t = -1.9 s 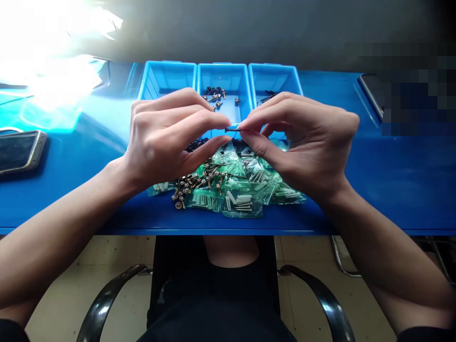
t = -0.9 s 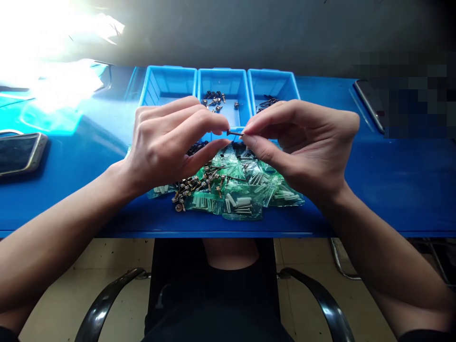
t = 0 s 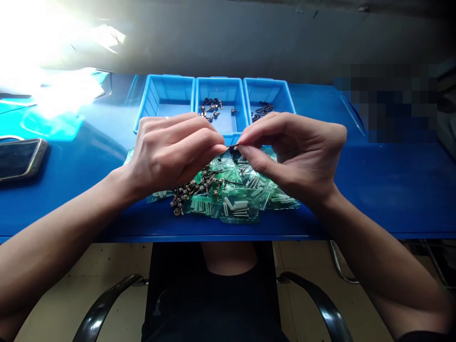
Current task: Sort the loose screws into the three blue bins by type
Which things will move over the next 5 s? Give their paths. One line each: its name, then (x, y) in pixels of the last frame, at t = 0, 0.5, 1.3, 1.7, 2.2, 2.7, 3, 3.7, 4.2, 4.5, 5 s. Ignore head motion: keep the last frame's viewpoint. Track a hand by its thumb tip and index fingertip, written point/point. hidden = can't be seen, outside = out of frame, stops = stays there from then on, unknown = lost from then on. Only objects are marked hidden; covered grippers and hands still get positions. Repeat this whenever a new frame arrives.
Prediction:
left hand: (226, 152)/(221, 146) (226, 152)/(224, 143) (226, 151)/(225, 142) (225, 151)/(220, 148) (225, 149)/(223, 150) (223, 147)/(227, 138) (205, 127)/(216, 125) (207, 129)/(213, 129) (224, 147)/(225, 144) (225, 148)/(224, 150) (229, 151)/(230, 140)
right hand: (246, 148)/(233, 141) (248, 148)/(242, 146) (245, 157)/(243, 153) (247, 151)/(246, 157) (244, 155)/(243, 156) (246, 144)/(243, 144) (284, 98)/(280, 88) (233, 156)/(215, 154) (238, 144)/(233, 147) (231, 152)/(227, 153) (226, 153)/(227, 153)

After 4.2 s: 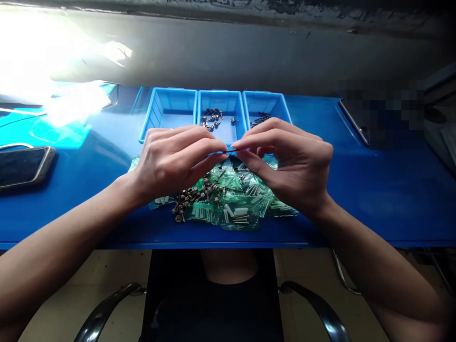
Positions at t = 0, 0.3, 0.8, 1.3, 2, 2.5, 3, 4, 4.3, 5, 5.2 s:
left hand: (225, 157)/(226, 154) (226, 158)/(225, 159) (230, 160)/(231, 150) (220, 153)/(220, 152) (220, 152)/(223, 153) (221, 157)/(224, 155) (221, 157)/(225, 156) (220, 153)/(224, 151) stops
right hand: (239, 154)/(234, 157) (231, 161)/(228, 163) (227, 162)/(227, 162) (232, 159)/(233, 153) (233, 159)/(232, 151) (228, 163)/(232, 159) (231, 163)/(233, 148) (234, 157)/(239, 144) (230, 164)/(236, 149) (234, 158)/(238, 141) (236, 154)/(236, 146)

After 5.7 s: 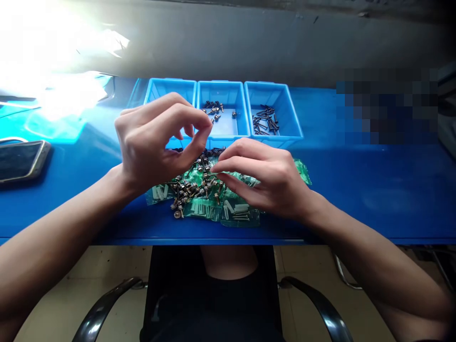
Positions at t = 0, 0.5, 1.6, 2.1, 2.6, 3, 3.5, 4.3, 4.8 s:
left hand: (205, 123)/(206, 130) (208, 135)/(210, 138) (208, 133)/(210, 138) (213, 138)/(213, 140) (213, 136)/(211, 139) (222, 149)/(225, 145) stops
right hand: (223, 171)/(214, 172) (225, 161)/(221, 165) (225, 168)/(222, 173) (226, 170)/(222, 172) (236, 152)/(218, 152) (235, 151)/(229, 151) (234, 154)/(231, 150) (230, 159)/(234, 137) (230, 154)/(232, 148)

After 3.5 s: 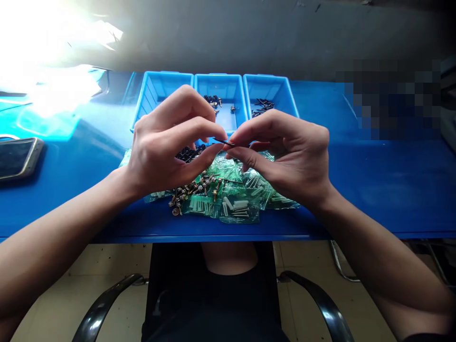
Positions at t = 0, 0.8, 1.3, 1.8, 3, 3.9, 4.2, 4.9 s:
left hand: (223, 144)/(227, 141) (222, 144)/(227, 143) (223, 145)/(226, 142) (221, 143)/(227, 143) (220, 141)/(225, 140) (215, 136)/(223, 138) (217, 140)/(223, 138) (218, 141)/(225, 141)
right hand: (233, 150)/(230, 146) (228, 155)/(232, 132) (229, 150)/(231, 143) (229, 154)/(233, 143) (231, 151)/(235, 132) (232, 144)/(231, 137) (235, 139)/(234, 130) (240, 150)/(225, 132)

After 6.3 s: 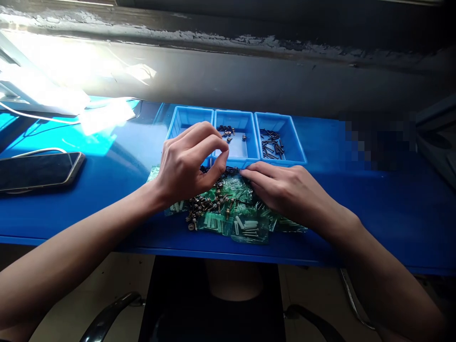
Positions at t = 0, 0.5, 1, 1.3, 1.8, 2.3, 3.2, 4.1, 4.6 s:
long black screw: hidden hidden hidden hidden (230, 182) (245, 172) (262, 148) hidden hidden
left hand: (227, 152)/(226, 156) (228, 154)/(226, 157) (227, 154)/(226, 158) (228, 155)/(227, 158) (225, 150)/(224, 154) (244, 181)/(247, 168) (234, 165)/(237, 158) (227, 155)/(233, 152) (223, 156)/(233, 153)
right hand: (256, 179)/(242, 174) (257, 179)/(245, 177) (260, 177)/(248, 178) (240, 181)/(230, 180) (240, 181)/(231, 183) (247, 173)/(241, 176) (272, 148)/(268, 153) (238, 183)/(229, 182) (244, 179)/(229, 175)

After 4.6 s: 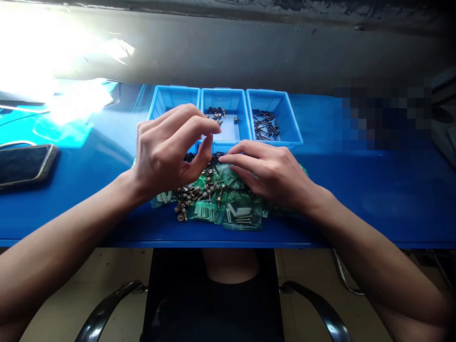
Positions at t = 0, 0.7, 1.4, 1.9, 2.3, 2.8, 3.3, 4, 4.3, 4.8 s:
long black screw: hidden (235, 150) (217, 183) (229, 155) (230, 157) (229, 153) (235, 146) (267, 129) hidden hidden
left hand: (209, 139)/(220, 134) (208, 142)/(220, 140) (211, 143)/(221, 145) (228, 162)/(229, 145) (228, 161)/(230, 156) (226, 155)/(229, 151) (225, 158)/(224, 144) (220, 144)/(222, 148) stops
right hand: (236, 164)/(220, 161) (242, 151)/(227, 152) (222, 182)/(221, 177) (237, 154)/(235, 161) (231, 162)/(232, 157) (240, 154)/(233, 159) (246, 149)/(243, 152) (270, 128)/(273, 132) (299, 98)/(296, 93) (255, 159)/(260, 164)

